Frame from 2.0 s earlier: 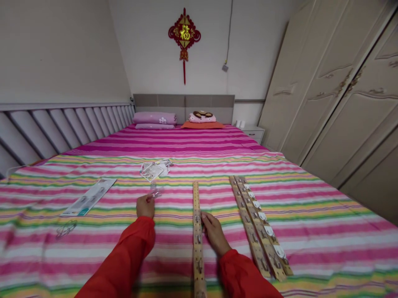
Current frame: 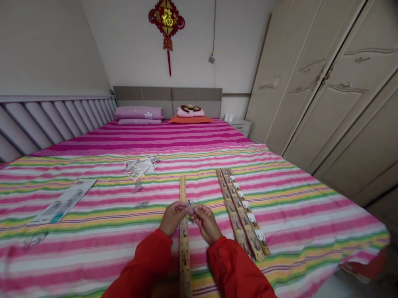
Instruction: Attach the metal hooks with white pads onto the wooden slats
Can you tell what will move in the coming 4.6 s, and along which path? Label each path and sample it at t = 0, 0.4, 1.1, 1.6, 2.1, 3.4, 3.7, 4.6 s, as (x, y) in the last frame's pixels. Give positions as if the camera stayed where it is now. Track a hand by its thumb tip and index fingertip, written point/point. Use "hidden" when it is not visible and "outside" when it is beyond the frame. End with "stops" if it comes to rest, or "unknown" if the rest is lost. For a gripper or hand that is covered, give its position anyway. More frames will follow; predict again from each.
metal hook with clear adhesive pad: (190, 208) (190, 208) (184, 203) (182, 199) stops
left hand: (190, 209)/(187, 207) (187, 202)/(188, 199) (182, 201)/(179, 200) (181, 199)/(180, 199) stops
right hand: (195, 208)/(196, 209) (195, 208)/(195, 208) (191, 204)/(190, 201) (186, 198)/(185, 195) stops

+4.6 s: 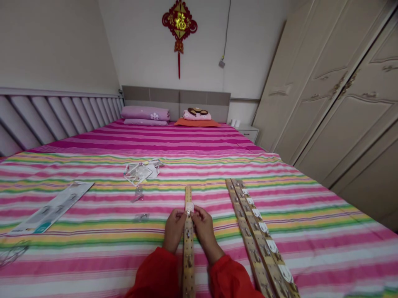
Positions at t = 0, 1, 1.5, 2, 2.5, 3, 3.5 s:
right hand: (191, 212)/(191, 206) (189, 213)/(188, 206) (191, 214)/(188, 210) (191, 214)/(188, 211) (191, 214)/(188, 211) (192, 214)/(189, 211) (190, 224)/(192, 214)

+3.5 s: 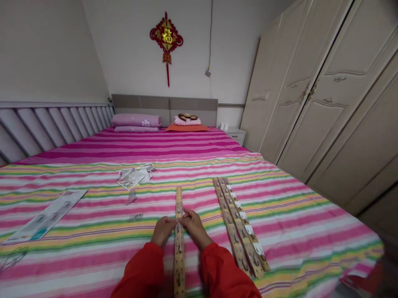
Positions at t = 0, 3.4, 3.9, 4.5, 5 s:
right hand: (180, 218)/(182, 210) (191, 243)/(192, 232) (191, 244)/(192, 233) (187, 214)/(186, 212) (182, 207)/(180, 206)

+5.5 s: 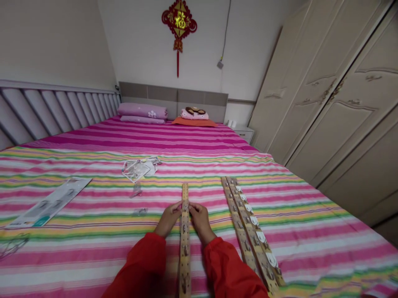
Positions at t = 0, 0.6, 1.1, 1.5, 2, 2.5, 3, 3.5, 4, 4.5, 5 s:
metal hook with clear adhesive pad: (141, 211) (141, 211) (141, 211) (141, 211) (141, 211) (141, 211) (139, 209) (167, 208) (178, 206) (187, 202) (187, 196)
left hand: (185, 209)/(186, 200) (179, 216)/(178, 213) (185, 221)/(180, 217) (187, 220)/(179, 218) (186, 219)/(184, 224) (161, 214)/(162, 213) (142, 206)/(143, 206) (164, 208)/(164, 207) (177, 209)/(177, 208) (183, 206)/(183, 208) (185, 194)/(184, 194)
right hand: (188, 206)/(185, 202) (192, 216)/(189, 217) (190, 219)/(186, 217) (189, 219)/(186, 217) (189, 220)/(184, 221) (196, 224)/(193, 230) (196, 223)/(193, 226) (195, 216)/(194, 214) (186, 216)/(179, 212) (196, 200)/(194, 206) (192, 196)/(191, 202)

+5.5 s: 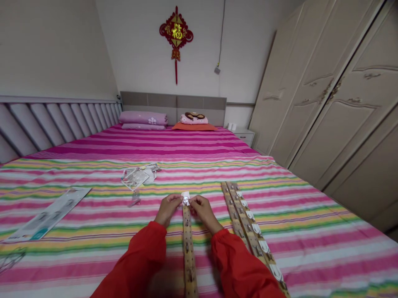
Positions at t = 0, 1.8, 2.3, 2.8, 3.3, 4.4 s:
metal hook with clear adhesive pad: (186, 199) (186, 207) stops
metal hook with clear adhesive pad: (135, 201) (135, 201) (135, 201) (135, 201) (178, 201) (191, 199)
right hand: (189, 198)/(192, 205) (188, 207)/(192, 209) unknown

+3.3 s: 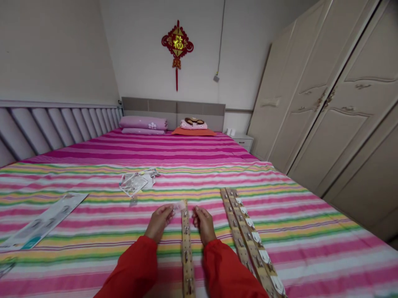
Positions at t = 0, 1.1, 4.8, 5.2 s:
metal hook with clear adhesive pad: (177, 208) (190, 206) (183, 203) (183, 203)
left hand: (175, 206)/(174, 206) (191, 210)/(188, 196) (178, 218)/(178, 211) (175, 233)/(178, 225)

